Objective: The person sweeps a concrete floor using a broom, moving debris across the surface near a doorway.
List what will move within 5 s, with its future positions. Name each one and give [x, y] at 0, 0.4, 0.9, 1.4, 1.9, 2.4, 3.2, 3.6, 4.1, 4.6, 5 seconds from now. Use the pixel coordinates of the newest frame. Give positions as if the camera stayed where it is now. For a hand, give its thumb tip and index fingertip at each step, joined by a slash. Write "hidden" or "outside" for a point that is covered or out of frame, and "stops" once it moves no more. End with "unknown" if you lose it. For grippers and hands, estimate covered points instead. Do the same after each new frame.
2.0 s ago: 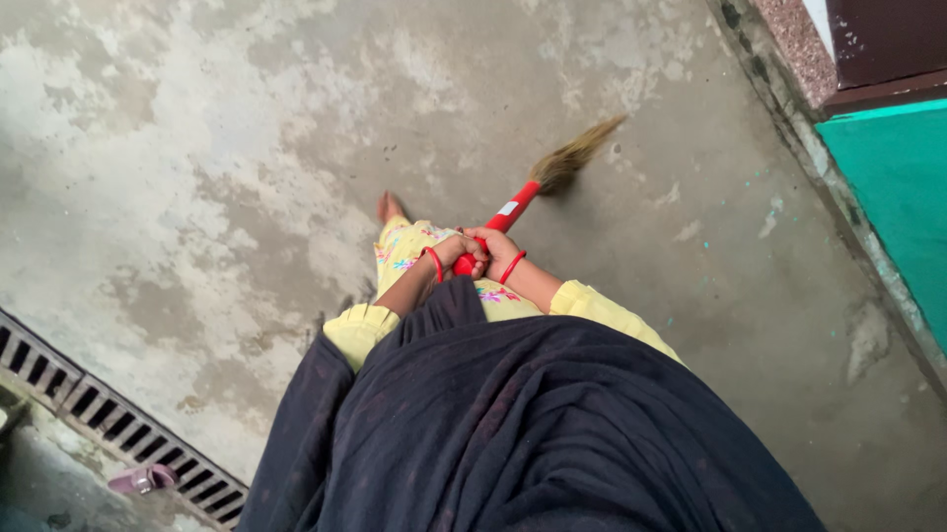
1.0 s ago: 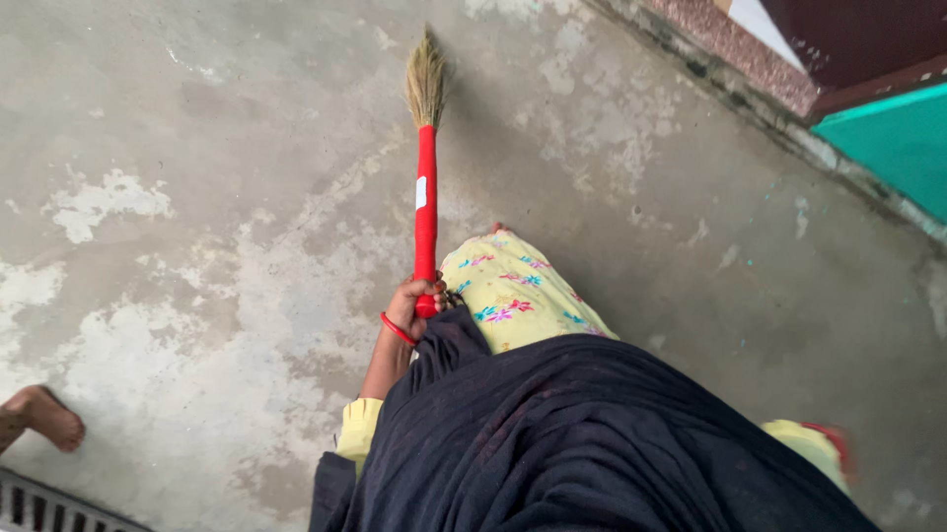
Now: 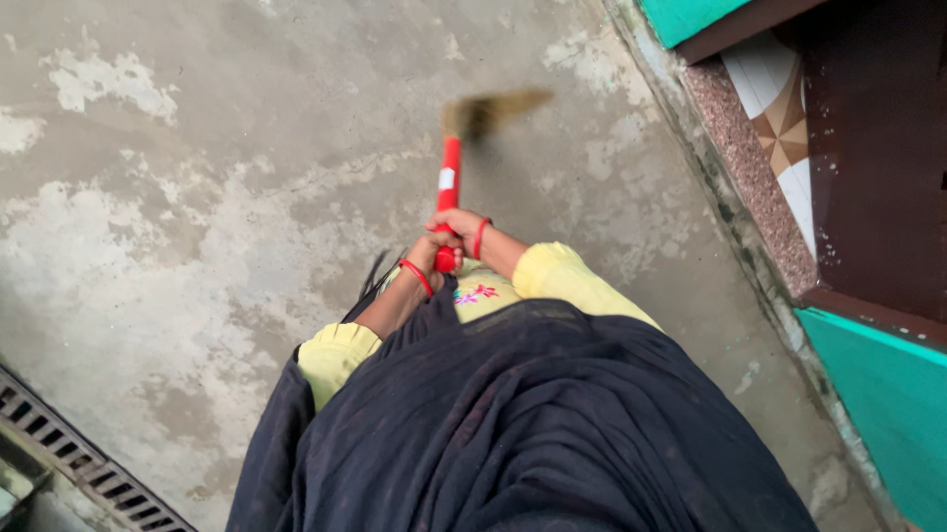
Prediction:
red-handled grass broom: [451, 152] [380, 19] [429, 23] outside outside outside outside outside outside outside outside
left hand: [455, 241]/[455, 242] [442, 171]/[442, 165] [417, 102]/[417, 100] [307, 40]/[307, 36] outside outside outside outside outside outside outside
right hand: [429, 222]/[438, 227] [407, 147]/[408, 148] [394, 81]/[397, 92] [266, 29]/[272, 33] outside outside outside outside outside outside outside

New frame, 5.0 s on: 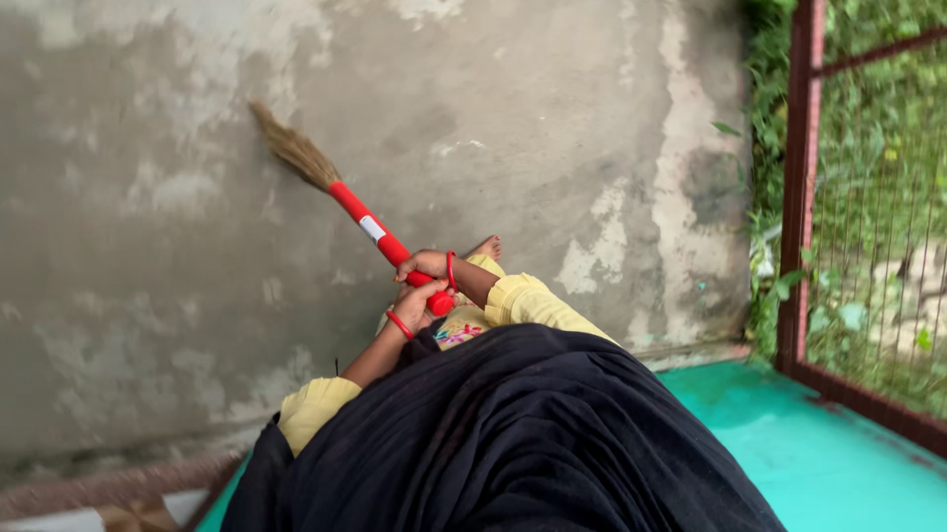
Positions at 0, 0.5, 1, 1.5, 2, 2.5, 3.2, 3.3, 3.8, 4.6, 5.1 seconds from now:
red-handled grass broom: [349, 201] [337, 253] [180, 356] [136, 329] [20, 362] outside outside outside outside outside outside
left hand: [441, 282]/[447, 283] [409, 321]/[413, 320] [302, 387]/[300, 382] [244, 333]/[248, 328] [154, 381]/[135, 376] [59, 397]/[57, 384] outside outside outside outside outside
right hand: [399, 274]/[397, 275] [367, 314]/[369, 313] [272, 390]/[279, 388] [202, 360]/[208, 365] [131, 392]/[136, 395] [8, 434]/[21, 441] outside outside outside outside outside

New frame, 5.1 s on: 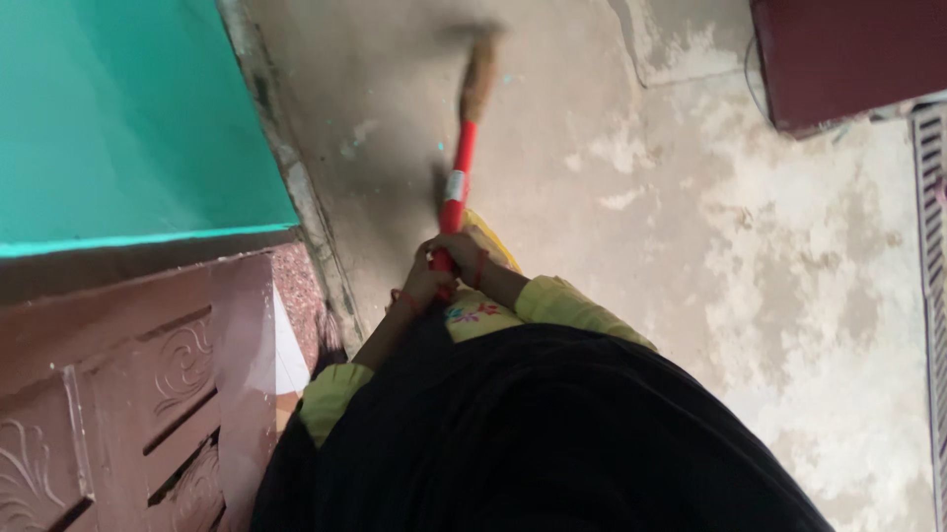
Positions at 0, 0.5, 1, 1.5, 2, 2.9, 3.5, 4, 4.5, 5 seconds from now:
red-handled grass broom: [465, 145] [376, 59] outside outside outside outside outside outside outside outside
left hand: [453, 281]/[435, 242] [433, 148]/[407, 137] [436, 47]/[425, 28] outside outside outside outside outside outside outside
right hand: [434, 241]/[433, 243] [396, 129]/[392, 136] [418, 6]/[416, 16] outside outside outside outside outside outside outside

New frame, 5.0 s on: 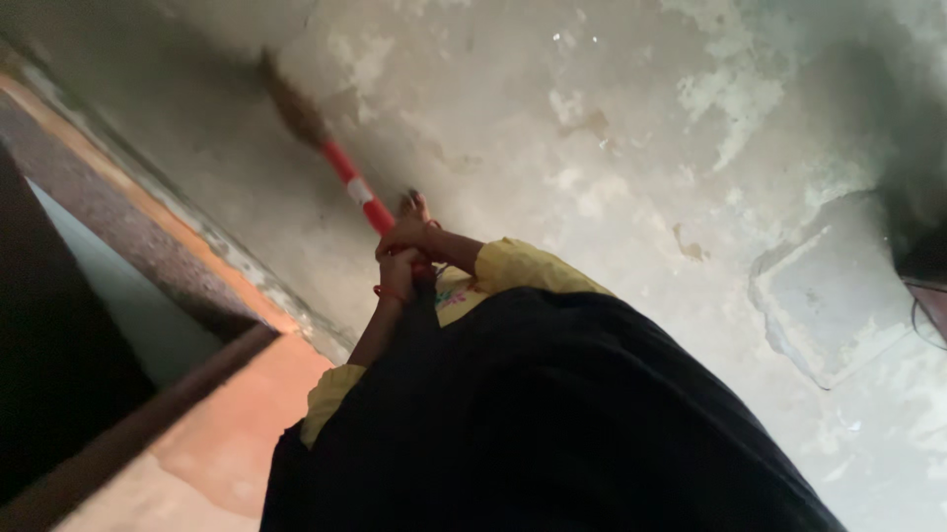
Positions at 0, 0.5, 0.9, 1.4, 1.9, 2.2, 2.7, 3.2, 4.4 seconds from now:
red-handled grass broom: [342, 163] [446, 88] [484, 28] outside outside outside outside outside outside
left hand: [420, 254]/[420, 240] [437, 204]/[441, 194] [422, 156]/[429, 135] [440, 46]/[441, 54] outside outside outside outside outside
right hand: [375, 236]/[377, 239] [411, 172]/[406, 181] [408, 106]/[406, 118] [409, 17]/[408, 31] outside outside outside outside outside

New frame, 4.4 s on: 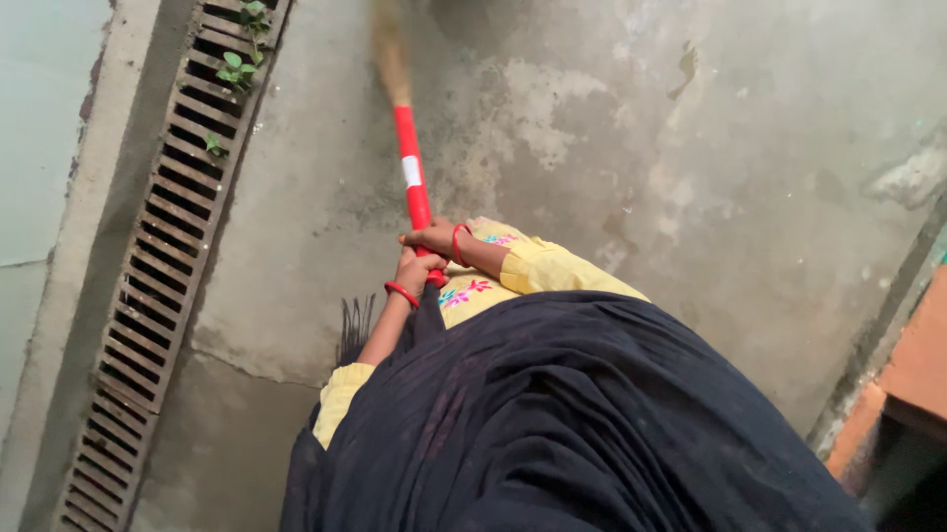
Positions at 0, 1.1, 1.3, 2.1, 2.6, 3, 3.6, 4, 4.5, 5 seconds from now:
red-handled grass broom: [407, 133] outside outside outside outside outside outside outside outside outside
left hand: [441, 262]/[431, 241] [489, 104]/[489, 94] [478, 55]/[480, 40] outside outside outside outside outside outside outside
right hand: [406, 237]/[417, 241] [480, 43]/[478, 61] [454, 3]/[455, 23] outside outside outside outside outside outside outside

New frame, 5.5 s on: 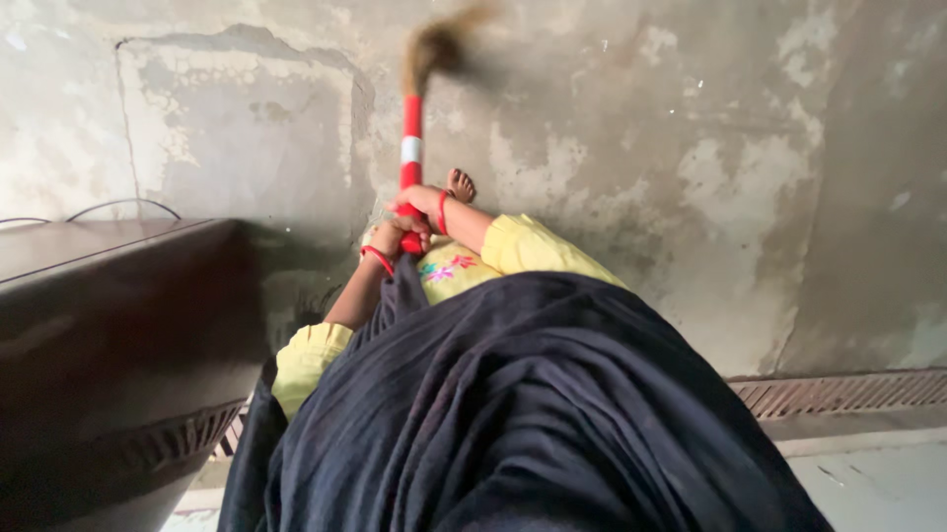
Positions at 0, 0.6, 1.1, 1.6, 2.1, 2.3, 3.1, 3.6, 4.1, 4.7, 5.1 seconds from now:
red-handled grass broom: [413, 117] [504, 6] outside outside outside outside outside outside outside outside outside
left hand: [420, 227]/[424, 231] [472, 153]/[473, 158] [434, 33]/[437, 37] outside outside outside outside outside outside outside outside
right hand: [391, 201]/[400, 209] [451, 105]/[457, 119] [399, 2]/[407, 15] outside outside outside outside outside outside outside outside

